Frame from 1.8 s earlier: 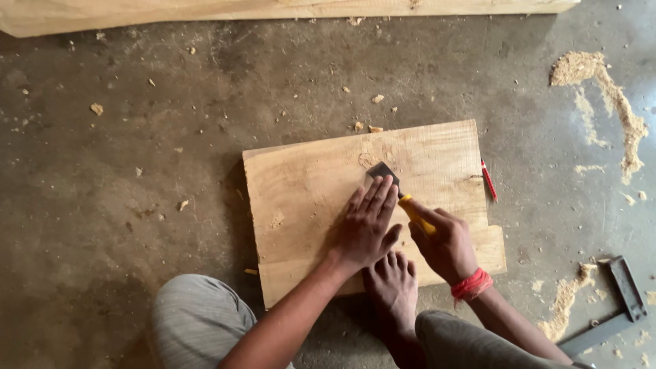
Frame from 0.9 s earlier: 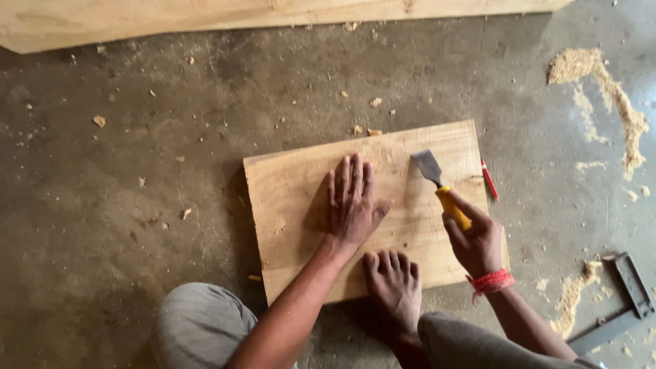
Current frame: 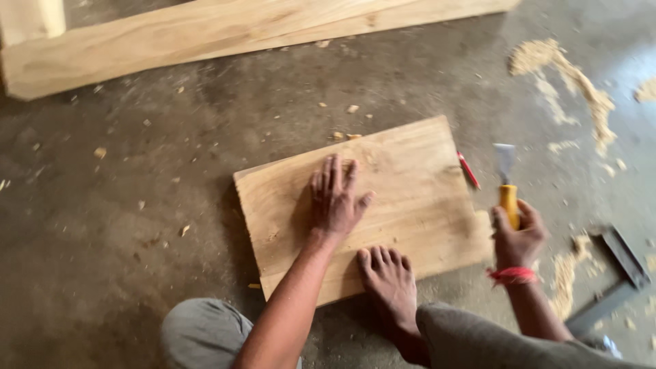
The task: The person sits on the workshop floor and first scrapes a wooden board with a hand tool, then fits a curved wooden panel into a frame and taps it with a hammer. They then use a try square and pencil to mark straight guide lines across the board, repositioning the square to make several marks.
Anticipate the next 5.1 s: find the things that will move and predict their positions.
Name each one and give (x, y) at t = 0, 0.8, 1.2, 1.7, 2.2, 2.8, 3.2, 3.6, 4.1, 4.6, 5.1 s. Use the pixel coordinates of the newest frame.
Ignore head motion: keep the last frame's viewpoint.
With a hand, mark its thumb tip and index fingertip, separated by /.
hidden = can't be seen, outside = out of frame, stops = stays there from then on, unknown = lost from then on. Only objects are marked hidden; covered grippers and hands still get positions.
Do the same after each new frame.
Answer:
yellow-handled wide chisel: (507, 189) (568, 247) stops
notched wooden board: (359, 213) (359, 213) (359, 213) (358, 217) (357, 183) (340, 175) stops
wooden frame with curved panels: (277, 21) (277, 21) (277, 21) (277, 21) (277, 21) (277, 21) outside outside (341, 105) (360, 119) (352, 92)
left hand: (374, 194)/(353, 160) (360, 227)/(341, 189) (306, 240)/(268, 218) (306, 243)/(267, 220) (297, 198)/(260, 172) (294, 200)/(257, 177) (293, 201)/(256, 180) (286, 201)/(243, 183) (217, 211)/(161, 215) (125, 182)/(87, 190) (65, 151)/(80, 181)
right hand: (498, 209)/(513, 201) (455, 154)/(454, 152) (454, 159)/(457, 149) (472, 158)/(472, 158) (453, 131)/(455, 131) (316, 31)/outside (319, 40)/outside (361, 81)/(357, 37) (411, 209)/(410, 163) (380, 91)/(389, 96) (378, 46)/(381, 41)

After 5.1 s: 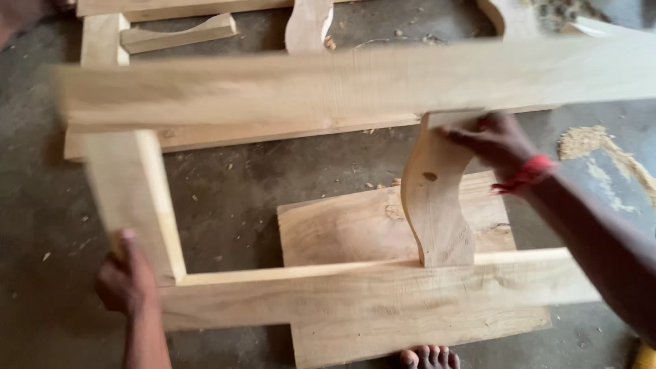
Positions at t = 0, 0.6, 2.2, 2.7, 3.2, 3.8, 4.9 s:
wooden frame with curved panels: (436, 190) (461, 97) hidden hidden (442, 97) (444, 120) (465, 119)
wooden-handled hammer: hidden hidden hidden outside outside (321, 94) outside
left hand: (129, 227)/(136, 253) (77, 160)/(94, 146) unknown
right hand: (445, 134)/(445, 128) (494, 73)/(538, 25) (579, 349)/(597, 330) outside unknown

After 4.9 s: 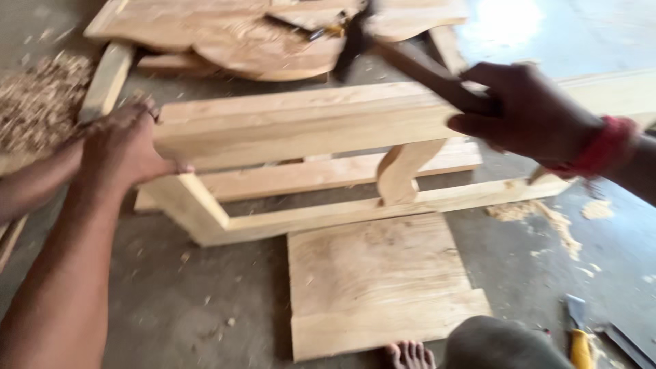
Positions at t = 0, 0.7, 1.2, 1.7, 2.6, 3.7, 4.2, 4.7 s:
wooden-handled hammer: (415, 67) (633, 47) hidden hidden hidden (582, 74) outside outside
left hand: (199, 176)/(168, 115) (406, 143)/(389, 106) (407, 143)/(386, 106) (407, 145)/(389, 101) (406, 145)/(383, 108) (406, 146)/(380, 112) (403, 147)/(379, 107) (402, 144)/(379, 105)
right hand: (388, 325)/(395, 329) (390, 322)/(397, 327) (391, 331)/(396, 337) (399, 340)/(404, 332) (400, 321)/(401, 315) (625, 99)/(617, 98) outside outside

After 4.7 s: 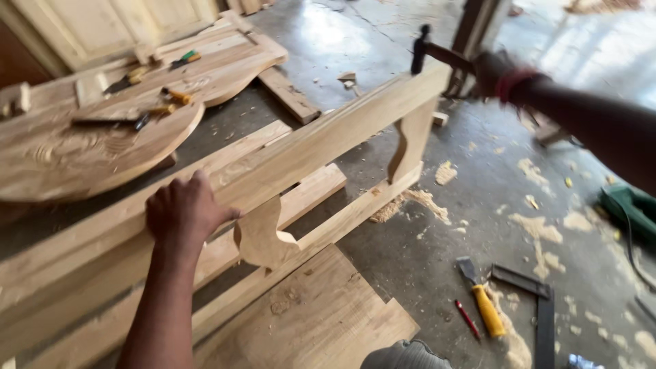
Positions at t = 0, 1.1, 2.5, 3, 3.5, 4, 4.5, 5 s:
wooden frame with curved panels: (262, 234) (248, 249) (263, 233) (288, 225) (284, 225) (281, 211) (243, 199) (241, 208)
wooden-handled hammer: (449, 57) (121, 203) hidden hidden hidden hidden hidden hidden
left hand: (241, 214)/(200, 186) (29, 337)/outside outside (293, 301)/(263, 303) (261, 349)/(238, 350) outside (200, 337)/(158, 340) (202, 337)/(162, 339)
right hand: (474, 53)/(474, 55) outside (273, 238)/(272, 225) (281, 242)/(274, 219) (280, 237)/(276, 218) (269, 228)/(281, 204) (234, 202)/(259, 210) (234, 205)/(257, 215)

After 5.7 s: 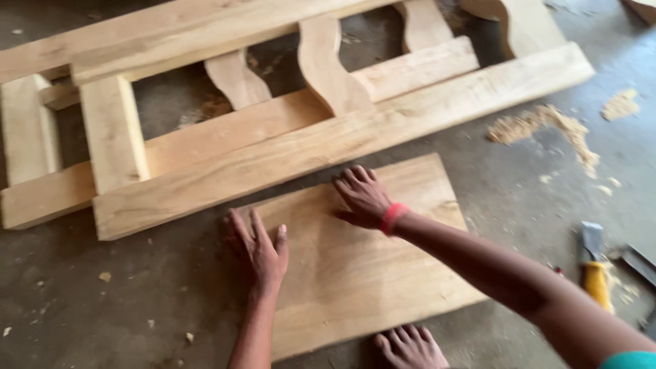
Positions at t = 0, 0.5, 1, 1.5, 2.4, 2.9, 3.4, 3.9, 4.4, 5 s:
red pencil: (559, 272) (559, 272) (559, 272) (559, 272) (559, 272) hidden hidden hidden hidden (427, 233)
notched wooden board: (354, 254) (364, 252) (368, 252) (358, 253) (336, 245) (347, 250) (389, 263) (399, 263) (388, 262) (388, 262)
black metal try square: (642, 269) (642, 269) (642, 269) (642, 269) (642, 269) (642, 269) (507, 264) (409, 260) (335, 258) (301, 254)
left hand: (282, 223)/(244, 205) (310, 270)/(277, 229) (314, 344)/(285, 293) (298, 352)/(255, 314) (265, 260)/(227, 261) (282, 250)/(244, 251) (312, 273)/(261, 276) (312, 204)/(270, 194) (290, 204)/(271, 198) (375, 187)/(334, 177)
right hand: (332, 211)/(337, 180) (412, 173)/(424, 157) (327, 196)/(336, 176) (339, 245)/(331, 219) (376, 352)/(382, 355) (379, 351)/(375, 347) outside/(407, 331) (415, 363)/(410, 339) (340, 258)/(351, 259) (406, 240)/(411, 252)

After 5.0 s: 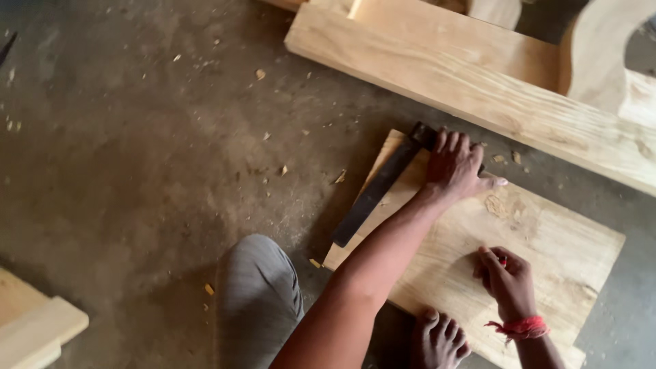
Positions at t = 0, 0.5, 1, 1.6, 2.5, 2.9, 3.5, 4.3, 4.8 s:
red pencil: (499, 262) (508, 260) (513, 261) (510, 260) (493, 267) (505, 262) (542, 214) (440, 143) (361, 203)
black metal try square: (379, 184) (390, 184) (397, 185) (391, 183) (371, 187) (385, 184) (393, 181) (398, 181) (411, 165)
left hand: (509, 186)/(474, 147) (506, 147)/(469, 125) (501, 148)/(474, 123) (482, 143)/(464, 129) (485, 149)/(463, 126) (480, 140)/(461, 125) (485, 145)/(465, 121) (488, 150)/(466, 124) (487, 147)/(468, 126)
right hand: (484, 250)/(477, 262) (488, 250)/(482, 257) (490, 250)/(484, 256) (488, 249)/(483, 257) (482, 258)/(477, 262) (485, 249)/(479, 254) (542, 213)/(517, 224) (441, 138)/(433, 143) (355, 198)/(355, 197)

